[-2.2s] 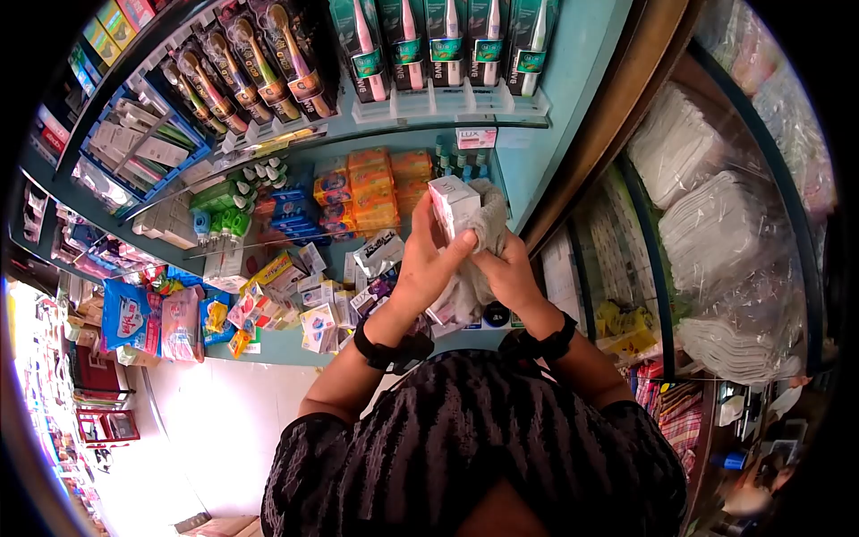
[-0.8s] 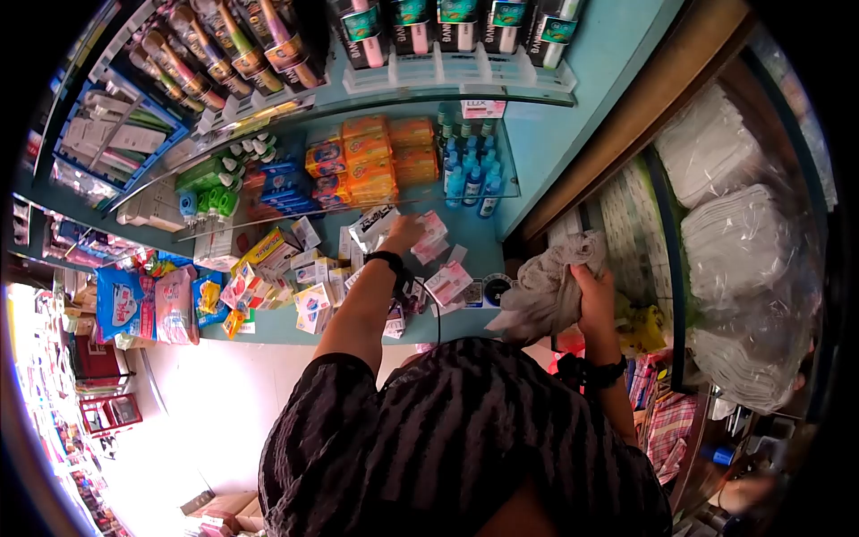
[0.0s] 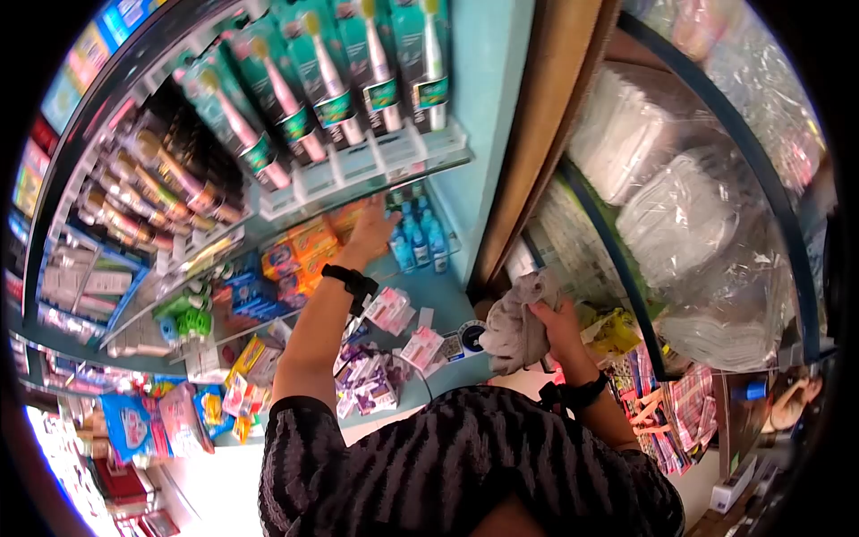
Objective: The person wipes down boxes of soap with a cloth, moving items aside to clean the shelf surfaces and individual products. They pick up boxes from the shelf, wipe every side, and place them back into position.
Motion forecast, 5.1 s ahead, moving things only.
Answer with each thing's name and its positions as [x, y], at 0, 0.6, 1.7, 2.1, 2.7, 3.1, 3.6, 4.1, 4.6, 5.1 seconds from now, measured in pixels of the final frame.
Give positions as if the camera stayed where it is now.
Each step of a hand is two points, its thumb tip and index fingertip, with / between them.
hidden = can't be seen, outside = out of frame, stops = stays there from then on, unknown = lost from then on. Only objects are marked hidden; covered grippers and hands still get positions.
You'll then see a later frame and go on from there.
grey cloth: [518, 322] [541, 330] [467, 306] [464, 301] [476, 283] [465, 350] [477, 318] [484, 317] [507, 331] [509, 346]
pink and white Lux soap box: hidden hidden [423, 312] [424, 324] [450, 333] [439, 335] [434, 305] [446, 320] [378, 329] [387, 303]
left hand: [396, 207]/[386, 187] [401, 184]/[388, 164] [400, 314]/[398, 294] [387, 303]/[401, 286] [473, 364]/[441, 303] [427, 336]/[428, 302] [410, 320]/[414, 301] [427, 331]/[443, 316] [381, 345]/[367, 331] [373, 303]/[372, 300]
right hand: [533, 300]/[531, 289] [549, 316]/[546, 303] [485, 247]/[453, 245] [476, 285]/[440, 281] [472, 291]/[462, 278] [482, 289]/[457, 289] [508, 280]/[468, 272] [479, 291]/[474, 277] [532, 283]/[519, 281] [533, 302]/[525, 296]

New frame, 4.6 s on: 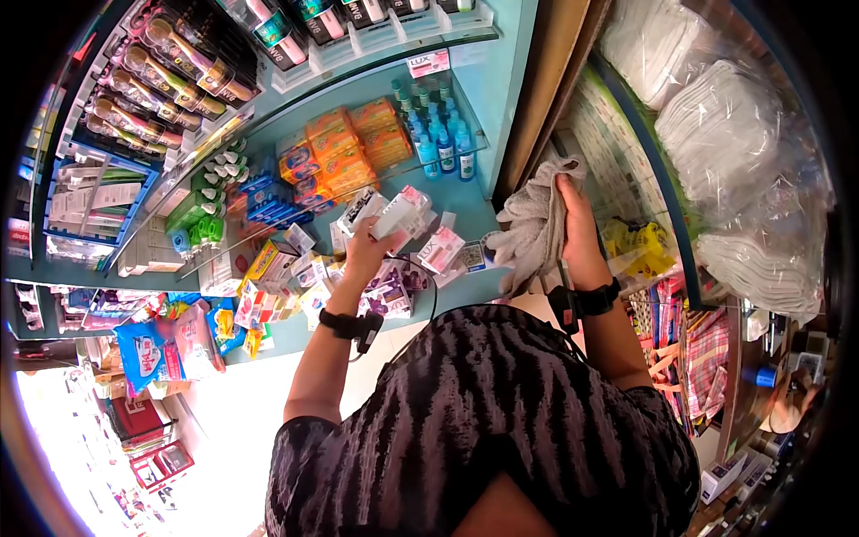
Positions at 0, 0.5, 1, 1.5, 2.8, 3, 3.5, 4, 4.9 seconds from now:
grey cloth: [534, 226] [535, 245] [538, 239] [546, 233] [560, 220] [548, 170] [500, 177] [489, 182] [496, 179]
pink and white Lux soap box: [395, 222] [407, 202] [407, 202] [413, 205] hidden hidden hidden hidden hidden
pink and white Lux soap box: [428, 63] [428, 63] [428, 63] [428, 63] [440, 81] [474, 132] [469, 190] [449, 195] [454, 198]
left hand: [396, 238]/[382, 224] [392, 200]/[391, 199] [393, 203]/[382, 202] [409, 192]/[402, 187] [442, 90]/[427, 78] [471, 153]/[454, 121] [471, 214]/[457, 176] [442, 198]/[446, 181] [418, 189]/[439, 173]
right hand: [564, 174]/[550, 174] [563, 198]/[554, 193] [563, 200]/[554, 196] [574, 196]/[564, 192] [589, 197]/[579, 190] [555, 167]/[547, 155] [502, 153]/[499, 138] [483, 178]/[479, 156] [505, 160]/[490, 148]

